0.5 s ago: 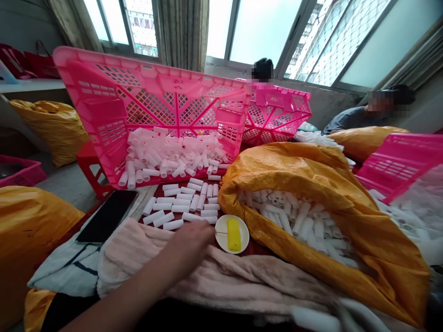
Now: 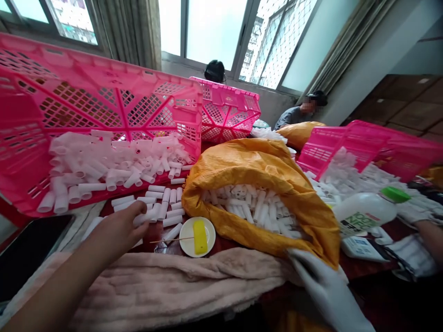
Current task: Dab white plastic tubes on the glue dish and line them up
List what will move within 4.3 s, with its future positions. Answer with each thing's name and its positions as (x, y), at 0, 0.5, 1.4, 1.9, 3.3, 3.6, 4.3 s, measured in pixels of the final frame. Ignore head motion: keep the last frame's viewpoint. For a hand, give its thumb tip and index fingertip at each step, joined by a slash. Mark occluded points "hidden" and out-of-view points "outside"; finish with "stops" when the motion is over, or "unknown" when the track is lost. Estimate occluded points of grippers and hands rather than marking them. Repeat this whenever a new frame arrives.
short white plastic tube: (144, 218) (174, 240) (177, 241) (177, 237) hidden hidden hidden
white plastic tube: hidden (238, 206) (201, 234) hidden hidden hidden hidden
short white plastic tube: hidden hidden hidden hidden hidden (173, 217) (184, 227)
left hand: (152, 220)/(146, 215) (168, 245)/(174, 243) (171, 243)/(178, 243) (171, 242)/(178, 237) (170, 231)/(172, 230) (170, 225)/(170, 219) (180, 234)/(181, 224)

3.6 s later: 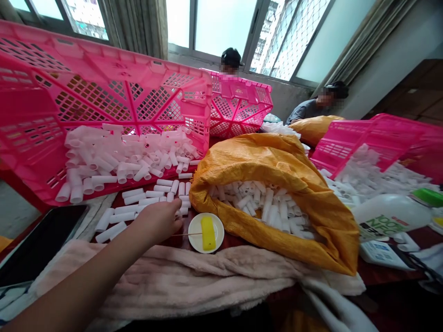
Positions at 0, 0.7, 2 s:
short white plastic tube: (181, 211) (191, 222) (191, 221)
white plastic tube: hidden (215, 215) (204, 242)
left hand: (178, 219)/(178, 213) (187, 228)/(188, 218) (186, 226)/(189, 217)

